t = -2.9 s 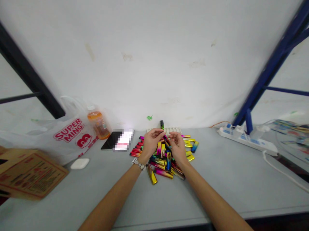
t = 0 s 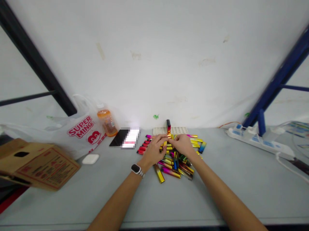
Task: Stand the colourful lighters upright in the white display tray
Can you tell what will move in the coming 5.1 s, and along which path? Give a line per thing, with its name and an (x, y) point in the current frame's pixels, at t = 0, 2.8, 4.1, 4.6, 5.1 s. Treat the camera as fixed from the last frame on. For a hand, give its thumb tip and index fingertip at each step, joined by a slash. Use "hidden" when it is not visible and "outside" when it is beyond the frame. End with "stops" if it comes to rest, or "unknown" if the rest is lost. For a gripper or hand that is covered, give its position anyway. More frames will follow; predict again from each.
gold metallic lighter: (172, 138) (176, 146) (176, 145) (178, 142) (182, 139)
left hand: (166, 146)/(171, 140) (177, 147)/(177, 148) (175, 147)/(177, 139) (164, 136)/(167, 133) (166, 140)/(169, 137)
right hand: (169, 139)/(174, 146) (176, 139)/(169, 146) (179, 138)/(172, 143) (180, 135)/(174, 140) (183, 133)/(179, 139)

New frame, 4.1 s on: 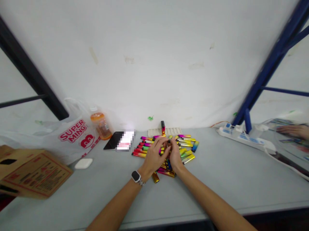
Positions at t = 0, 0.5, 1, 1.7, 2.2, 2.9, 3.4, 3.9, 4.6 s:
gold metallic lighter: (169, 145) (171, 142) (175, 140) (165, 135) (156, 128) (160, 126) stops
left hand: (168, 148)/(170, 140) (158, 138)/(161, 134) (160, 142)/(164, 138) (162, 130)/(162, 129) (156, 125)/(157, 124) (161, 122)/(161, 121) (157, 126)/(162, 123) (150, 133)/(155, 130) (152, 140)/(157, 138)
right hand: (172, 138)/(166, 144) (173, 136)/(167, 140) (176, 134)/(173, 140) (172, 136)/(170, 133) (159, 142)/(158, 138) (160, 142)/(159, 139) (160, 141)/(159, 138) (162, 141)/(161, 140) (160, 134)/(161, 136)

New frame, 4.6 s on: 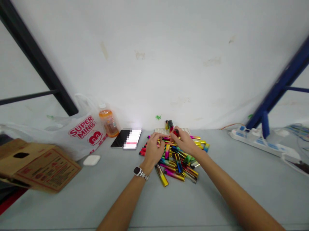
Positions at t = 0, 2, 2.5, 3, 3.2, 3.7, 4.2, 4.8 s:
red metallic lighter: (176, 133) (180, 149) (180, 149) (180, 149) (178, 146) (176, 147) (174, 151) (171, 155)
left hand: (162, 140)/(167, 138) (180, 150)/(179, 150) (180, 151)/(179, 149) (179, 149)/(178, 146) (177, 148)/(179, 140) (175, 144)/(178, 143) (170, 143)/(170, 145) (161, 136)/(163, 140)

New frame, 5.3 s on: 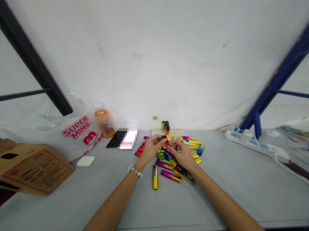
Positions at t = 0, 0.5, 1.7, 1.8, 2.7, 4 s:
red metallic lighter: (168, 145) (170, 137) (172, 145) (172, 145) (171, 144) (164, 126)
left hand: (167, 139)/(167, 140) (172, 136)/(172, 135) (174, 146)/(176, 144) (174, 146)/(176, 144) (172, 144)/(174, 142) (166, 125)/(167, 123)
right hand: (168, 146)/(168, 146) (172, 131)/(168, 144) (172, 139)/(171, 148) unknown

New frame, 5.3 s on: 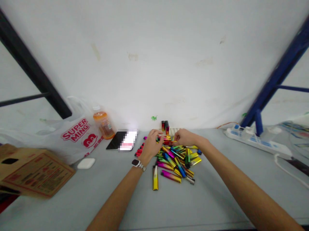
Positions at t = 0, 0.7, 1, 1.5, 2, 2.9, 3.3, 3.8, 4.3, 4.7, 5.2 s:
pink-red and gold lighter: (174, 141) (166, 142) (166, 145) (169, 145) (169, 145) (170, 145) (170, 145) (169, 145) (168, 142) (169, 135) (164, 128)
left hand: (163, 136)/(164, 135) (167, 141)/(166, 140) (167, 145)/(169, 143) (170, 146)/(172, 144) (170, 146)/(172, 144) (171, 146)/(172, 145) (172, 145)/(172, 143) (171, 146)/(172, 142) (168, 144)/(172, 137) (167, 133)/(167, 132) (164, 123)/(165, 123)
right hand: (174, 145)/(178, 145) (164, 137)/(164, 143) (165, 138)/(163, 146) (169, 140)/(166, 146) (170, 140)/(166, 145) (170, 139)/(167, 146) (171, 140)/(167, 145) (168, 139)/(166, 145) (166, 144)/(166, 143) (174, 134)/(174, 135) (178, 134)/(178, 136)

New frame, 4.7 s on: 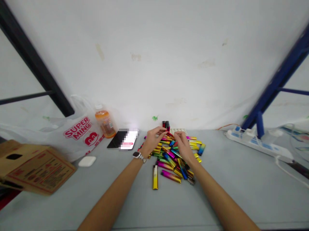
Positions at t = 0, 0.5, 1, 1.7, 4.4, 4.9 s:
pink-red and gold lighter: (170, 135) (165, 128) stops
magenta metallic lighter: hidden hidden hidden (170, 138) (175, 147) (172, 142)
left hand: (167, 133)/(168, 132) (165, 124)/(166, 123) (167, 124)/(167, 124) (164, 127)/(166, 123) (169, 146)/(170, 144) (165, 143)/(167, 141)
right hand: (174, 134)/(174, 135) (178, 135)/(178, 137) (178, 137)/(177, 141) (171, 140)/(169, 139) (175, 139)/(173, 151) (169, 140)/(170, 146)

